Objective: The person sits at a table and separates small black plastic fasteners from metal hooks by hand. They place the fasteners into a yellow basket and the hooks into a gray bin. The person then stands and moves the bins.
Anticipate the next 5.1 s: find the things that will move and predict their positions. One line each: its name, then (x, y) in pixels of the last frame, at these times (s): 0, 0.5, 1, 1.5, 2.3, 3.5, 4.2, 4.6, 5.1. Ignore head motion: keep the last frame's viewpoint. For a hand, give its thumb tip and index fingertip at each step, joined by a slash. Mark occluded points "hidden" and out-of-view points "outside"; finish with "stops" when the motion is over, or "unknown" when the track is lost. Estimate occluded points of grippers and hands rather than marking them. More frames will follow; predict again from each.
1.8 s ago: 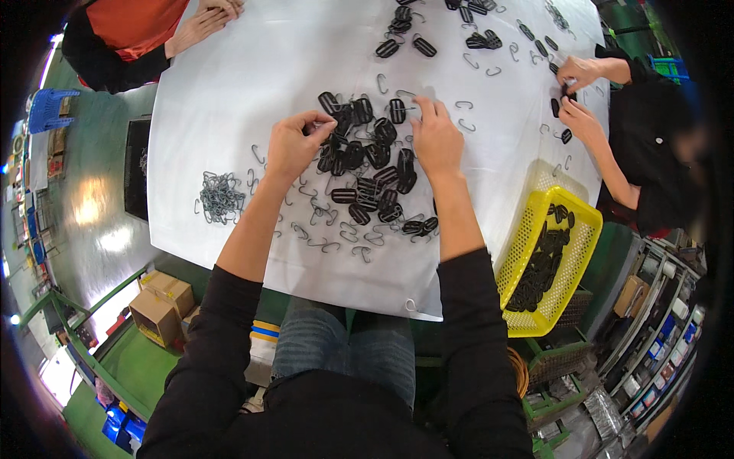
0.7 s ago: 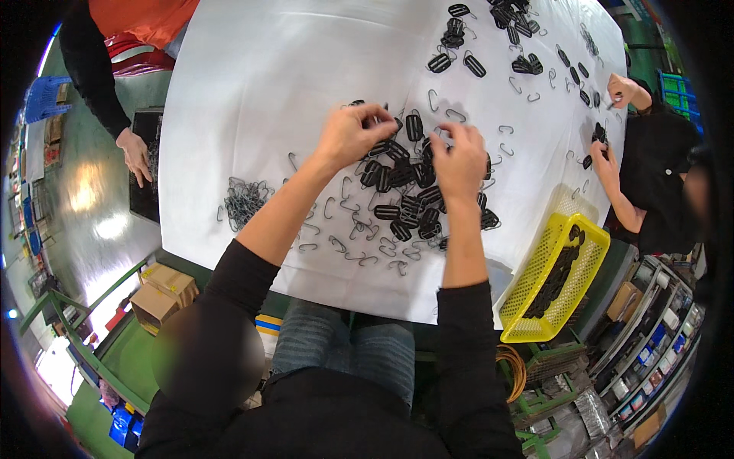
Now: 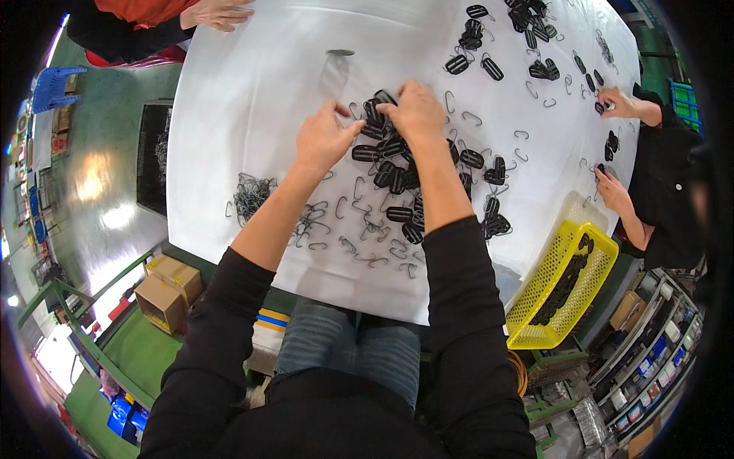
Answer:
bunch of black plastic fasteners: (342, 122) (343, 51) (309, 100) (401, 107) (355, 146) (450, 175) hidden hidden hidden
bunch of black plastic fasteners: (389, 101) (463, 141) (425, 115) (489, 173) (471, 155) (520, 210) hidden hidden hidden
bunch of black plastic fasteners: hidden hidden hidden hidden hidden hidden hidden (480, 194) (461, 151)
bunch of black plastic fasteners: hidden hidden hidden hidden hidden hidden hidden (487, 212) (483, 166)
left hand: (363, 125)/(344, 118) (351, 57)/(339, 47) (305, 66)/(325, 75) (406, 113)/(389, 106) (376, 119)/(377, 120) (467, 178)/(458, 176) (561, 253)/(558, 228) (482, 201)/(483, 179) (465, 161)/(457, 141)
right hand: (385, 104)/(405, 97) (461, 142)/(463, 147) (422, 117)/(435, 116) (500, 156)/(493, 144) (470, 156)/(468, 152) (518, 210)/(518, 207) (586, 286)/(591, 286) (484, 212)/(492, 214) (483, 173)/(491, 160)

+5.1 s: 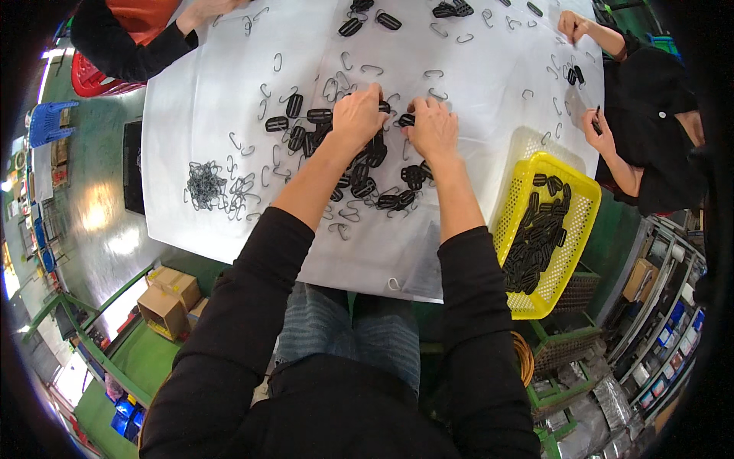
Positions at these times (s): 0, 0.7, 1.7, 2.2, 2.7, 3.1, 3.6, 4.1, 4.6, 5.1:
bunch of black plastic fasteners: (380, 108) (335, 134) (363, 141) (327, 136) (232, 156) (269, 125) (272, 125) (442, 183) hidden hidden
bunch of black plastic fasteners: (408, 118) (465, 182) (410, 178) (418, 166) (305, 96) (349, 101) (341, 107) (497, 202) hidden hidden
left hand: (386, 116)/(374, 98) (345, 109)/(354, 120) (376, 143)/(359, 138) (333, 146)/(321, 148) (237, 142)/(249, 138) (281, 125)/(274, 120) (277, 134)/(275, 133) (442, 186)/(441, 185) (414, 191)/(411, 173) (372, 149)/(361, 132)
right hand: (411, 125)/(416, 111) (470, 177)/(467, 176) (406, 180)/(421, 178) (406, 140)/(403, 141) (295, 107)/(315, 103) (327, 90)/(341, 90) (342, 124)/(354, 117) (497, 206)/(500, 197) (468, 205)/(472, 193) (428, 163)/(433, 157)

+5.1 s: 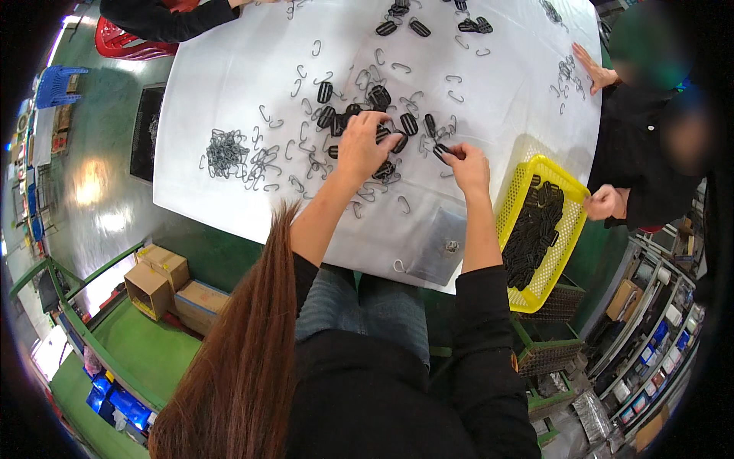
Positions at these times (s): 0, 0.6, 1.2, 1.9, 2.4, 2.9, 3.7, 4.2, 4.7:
bunch of black plastic fasteners: (384, 133) (370, 92) (381, 98) (351, 88) (371, 113) (304, 97) (294, 108) (334, 97) (278, 121)
bunch of black plastic fasteners: (445, 153) (450, 162) (467, 156) (452, 117) (429, 119) (440, 153) (402, 154) (422, 155) (333, 157)
left hand: (393, 137)/(385, 121) (371, 97)/(370, 88) (386, 105)/(380, 92) (364, 71)/(369, 76) (374, 111)/(367, 105) (312, 76)/(319, 79) (302, 90)/(309, 91) (340, 101)/(328, 96) (289, 104)/(301, 100)
right hand: (440, 157)/(444, 152) (443, 139)/(440, 141) (469, 133)/(470, 130) (435, 118)/(451, 110) (430, 115)/(436, 120) (450, 148)/(451, 151) (390, 153)/(404, 153) (430, 139)/(420, 137) (333, 158)/(344, 156)

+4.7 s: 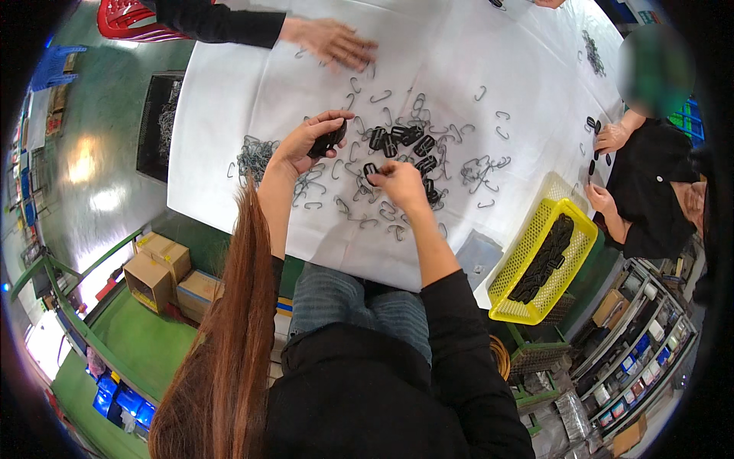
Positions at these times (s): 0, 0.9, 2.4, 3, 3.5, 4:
bunch of black plastic fasteners: hidden (410, 134) (376, 140) (380, 137) (348, 141) (344, 145)
bunch of black plastic fasteners: hidden (494, 193) (461, 186) (420, 151) (395, 146) (462, 180)
left hand: (341, 122)/(352, 116) (425, 142)/(424, 128) (381, 116)/(384, 119) (382, 133)/(363, 123) (349, 133)/(342, 135) (354, 144)/(346, 145)
right hand: (376, 176)/(384, 174) (493, 201)/(499, 194) (472, 188)/(473, 186) (407, 153)/(416, 151) (402, 146)/(406, 146) (473, 184)/(470, 184)

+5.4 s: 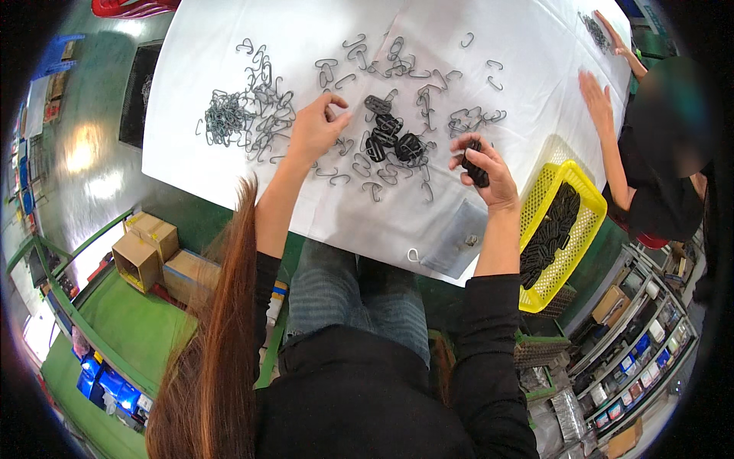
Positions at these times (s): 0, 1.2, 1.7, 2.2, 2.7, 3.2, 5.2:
bunch of black plastic fasteners: (328, 117) (353, 152) (408, 163) hidden hidden hidden hidden
bunch of black plastic fasteners: (475, 165) (418, 152) (470, 206) hidden hidden hidden hidden
bunch of black plastic fasteners: hidden hidden hidden hidden (379, 100) (341, 104) (386, 153)
bunch of black plastic fasteners: hidden hidden hidden hidden (430, 151) (370, 144) (447, 190)
left hand: (355, 118)/(342, 112) (371, 159)/(363, 151) (428, 179)/(418, 177) (460, 158)/(467, 139) (375, 112)/(372, 106) (358, 107)/(354, 107) (385, 150)/(373, 144)
right hand: (465, 144)/(460, 145) (408, 165)/(421, 141) (464, 189)/(462, 195) (525, 202)/(530, 198) (421, 151)/(426, 146) (372, 157)/(387, 148) (446, 200)/(449, 192)

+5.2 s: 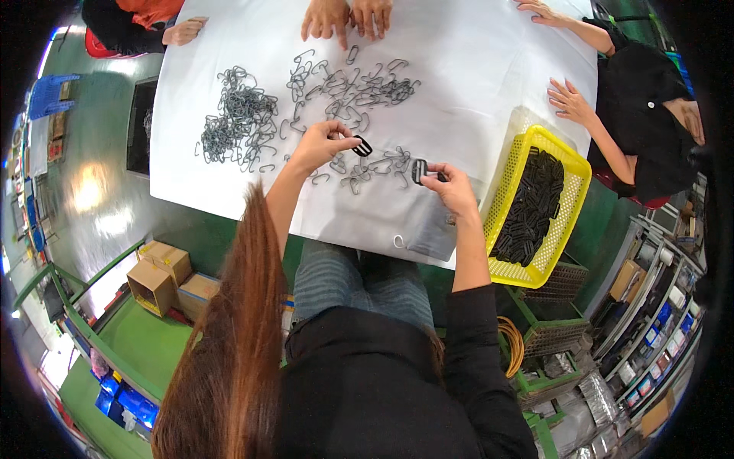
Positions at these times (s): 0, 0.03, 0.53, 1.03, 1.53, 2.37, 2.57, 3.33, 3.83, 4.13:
bunch of black plastic fasteners: (359, 146) (363, 145) (424, 158) (468, 194) (524, 180) hidden hidden hidden hidden hidden
bunch of black plastic fasteners: (422, 172) (422, 171) (456, 194) (496, 199) (544, 232) hidden hidden hidden hidden hidden
small bunch of metal hooks: hidden hidden hidden hidden hidden hidden hidden (236, 97) (212, 115) (215, 105)
left hand: (356, 143)/(346, 140) (358, 141)/(349, 140) (445, 145)/(442, 148) (476, 212)/(483, 211) (526, 184)/(520, 184) (289, 162)/(294, 149) (255, 160)/(258, 145) (240, 92)/(238, 90) (213, 99)/(222, 99) (207, 89)/(218, 91)
right hand: (422, 181)/(425, 174) (423, 182)/(427, 174) (462, 198)/(465, 194) (502, 203)/(503, 196) (542, 226)/(547, 222) (405, 159)/(420, 144) (374, 144)/(389, 133) (267, 93)/(271, 100) (248, 77)/(254, 74) (225, 85)/(229, 82)

